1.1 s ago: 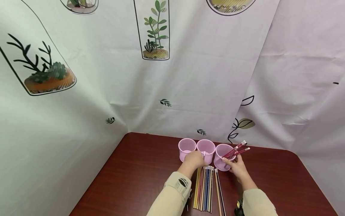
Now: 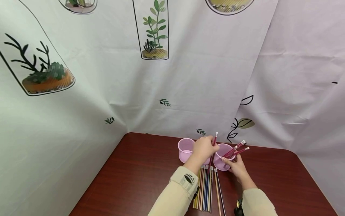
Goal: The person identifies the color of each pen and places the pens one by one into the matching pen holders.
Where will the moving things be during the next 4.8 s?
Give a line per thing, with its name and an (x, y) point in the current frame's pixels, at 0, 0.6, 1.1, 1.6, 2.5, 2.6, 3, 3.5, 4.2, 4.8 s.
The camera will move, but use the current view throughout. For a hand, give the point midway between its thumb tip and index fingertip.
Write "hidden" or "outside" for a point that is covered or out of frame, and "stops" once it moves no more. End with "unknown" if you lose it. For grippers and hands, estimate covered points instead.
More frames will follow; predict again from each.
red pencil: (213, 151) (218, 142) (219, 148) (221, 152) (217, 152) stops
left hand: (213, 148) (218, 142) (218, 147) (219, 151) (185, 146) stops
right hand: (227, 155) (228, 156) (228, 156) (228, 156) (229, 156) (232, 156) (215, 168) (202, 180) (201, 178) (198, 178)

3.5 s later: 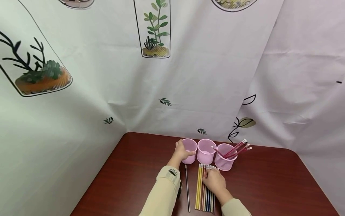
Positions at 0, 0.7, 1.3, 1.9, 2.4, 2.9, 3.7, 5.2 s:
red pencil: (203, 188) (202, 187) (202, 186) (207, 178) (215, 163) (222, 154) (235, 141) (235, 151)
right hand: (204, 181) (203, 179) (200, 178) (203, 168) (215, 153) (225, 143) (241, 132) (226, 172)

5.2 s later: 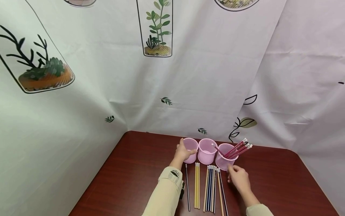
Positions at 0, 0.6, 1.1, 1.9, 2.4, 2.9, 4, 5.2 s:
dark blue pencil: (223, 192) (218, 191) (217, 190) (218, 187) (216, 175) (215, 165) (220, 148) (221, 142)
light wooden pencil: (220, 193) (216, 191) (213, 191) stops
right hand: (227, 171) (218, 183) (216, 184) (214, 178) (211, 164) (214, 155) (226, 144) (225, 139)

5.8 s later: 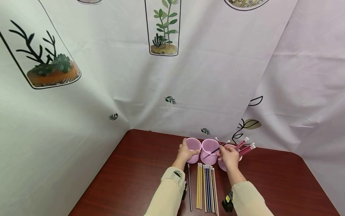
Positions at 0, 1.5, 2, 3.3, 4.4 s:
dark blue pencil: (213, 190) (213, 190) (215, 190) (218, 183) (217, 171)
light wooden pencil: (216, 192) (216, 192) (217, 192) (224, 195) (224, 195)
right hand: (220, 148) (215, 180) (213, 181) (214, 174) (214, 159)

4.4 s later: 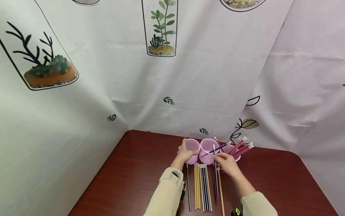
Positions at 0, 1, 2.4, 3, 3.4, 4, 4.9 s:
dark blue pencil: (216, 171) (223, 141) (217, 148) stops
right hand: (213, 159) (229, 136) (223, 150) (209, 172) (204, 181) (205, 181) (207, 181)

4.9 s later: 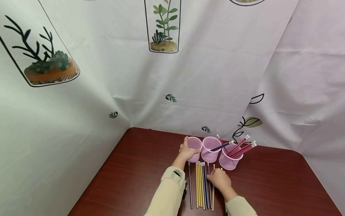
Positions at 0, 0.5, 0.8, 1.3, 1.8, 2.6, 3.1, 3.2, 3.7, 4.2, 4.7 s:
dark blue pencil: (210, 185) (209, 184) (210, 182) (210, 180) (209, 178) (211, 168) (213, 162) (214, 159) (217, 149) (224, 142) (227, 141)
right hand: (209, 180) (208, 179) (208, 176) (208, 174) (208, 173) (209, 163) (213, 156) (214, 154) (221, 143) (230, 139) (234, 139)

